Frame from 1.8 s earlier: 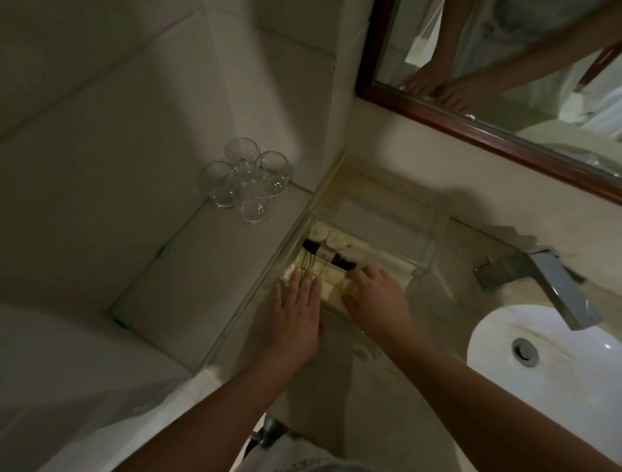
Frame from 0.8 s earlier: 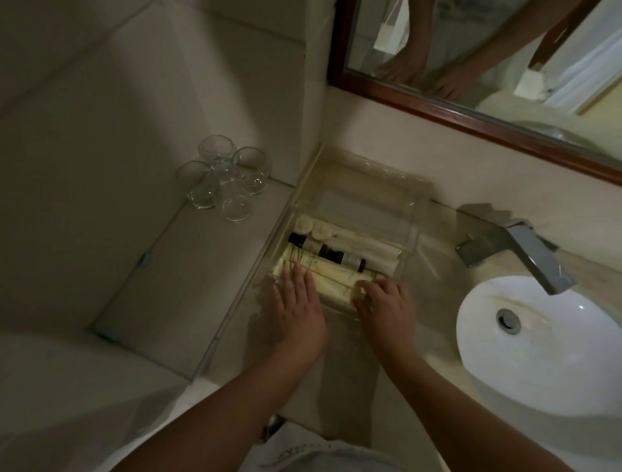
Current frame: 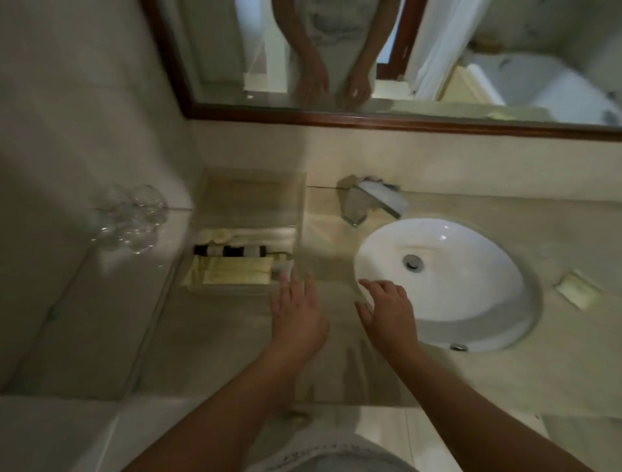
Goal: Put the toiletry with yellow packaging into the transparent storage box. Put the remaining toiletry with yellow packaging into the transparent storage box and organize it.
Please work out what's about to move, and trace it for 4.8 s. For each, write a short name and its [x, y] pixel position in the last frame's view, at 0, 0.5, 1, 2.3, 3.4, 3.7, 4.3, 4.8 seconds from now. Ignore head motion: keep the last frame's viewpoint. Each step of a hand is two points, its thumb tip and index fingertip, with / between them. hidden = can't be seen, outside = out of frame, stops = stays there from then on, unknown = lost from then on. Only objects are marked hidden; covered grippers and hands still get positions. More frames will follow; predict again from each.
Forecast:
small yellow toiletry packet: [577, 290] [577, 290] [583, 292] [461, 314] [240, 253] [241, 245] [236, 242] [228, 239]
small yellow toiletry packet: hidden outside outside [567, 326] [295, 250] [283, 249] [271, 236] [270, 235]
left hand: [321, 314]/[307, 268] [562, 386]/[552, 332] [595, 307]/[583, 294] [478, 324]/[478, 315] [216, 236]/[215, 235] [221, 229]/[218, 229] [222, 237]/[225, 230] [230, 251]/[235, 237]
right hand: [358, 304]/[363, 282] [621, 408]/outside outside [554, 321]/[543, 313] [309, 261]/[304, 252] [302, 257]/[297, 249] [279, 254]/[283, 241] [277, 249]/[282, 242]

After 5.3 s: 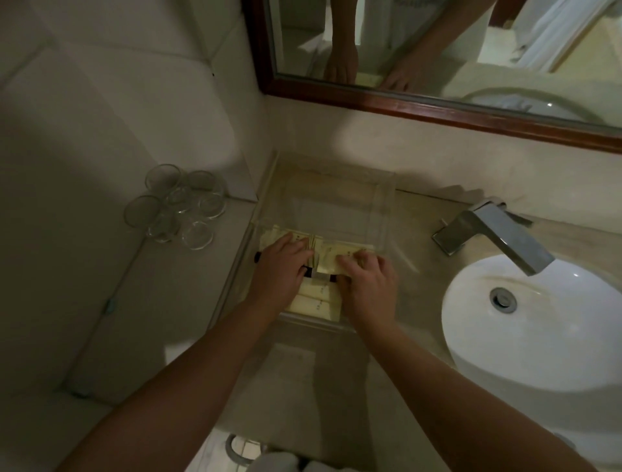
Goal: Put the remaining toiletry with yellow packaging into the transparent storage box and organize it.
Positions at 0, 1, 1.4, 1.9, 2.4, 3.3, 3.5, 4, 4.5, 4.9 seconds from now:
small yellow toiletry packet: [292, 243] [287, 241] [296, 245] [291, 246] [290, 245] [313, 248] [316, 248] [300, 227] stops
small yellow toiletry packet: [343, 257] [348, 254] [353, 256] [350, 254] [348, 253] [353, 252] [355, 254] [355, 216] stops
transparent storage box drawer: [311, 279] [311, 279] [311, 279] [311, 279] [311, 279] [311, 279] [311, 279] [310, 279] [314, 250] [319, 233]
left hand: [301, 269]/[310, 251] [311, 272]/[315, 259] [310, 271]/[315, 258] [299, 272]/[297, 252] [296, 268]/[295, 241] [327, 280]/[322, 248] [324, 274]/[321, 247] [243, 295]/[240, 291] [254, 269]/[262, 267] [273, 254]/[269, 240]
right hand: [339, 275]/[341, 257] [354, 280]/[359, 262] [361, 293]/[364, 273] [334, 286]/[342, 261] [333, 282]/[343, 257] [342, 285]/[350, 261] [350, 286]/[363, 261] [359, 303]/[356, 307] [367, 280]/[365, 278] [361, 266]/[384, 253]

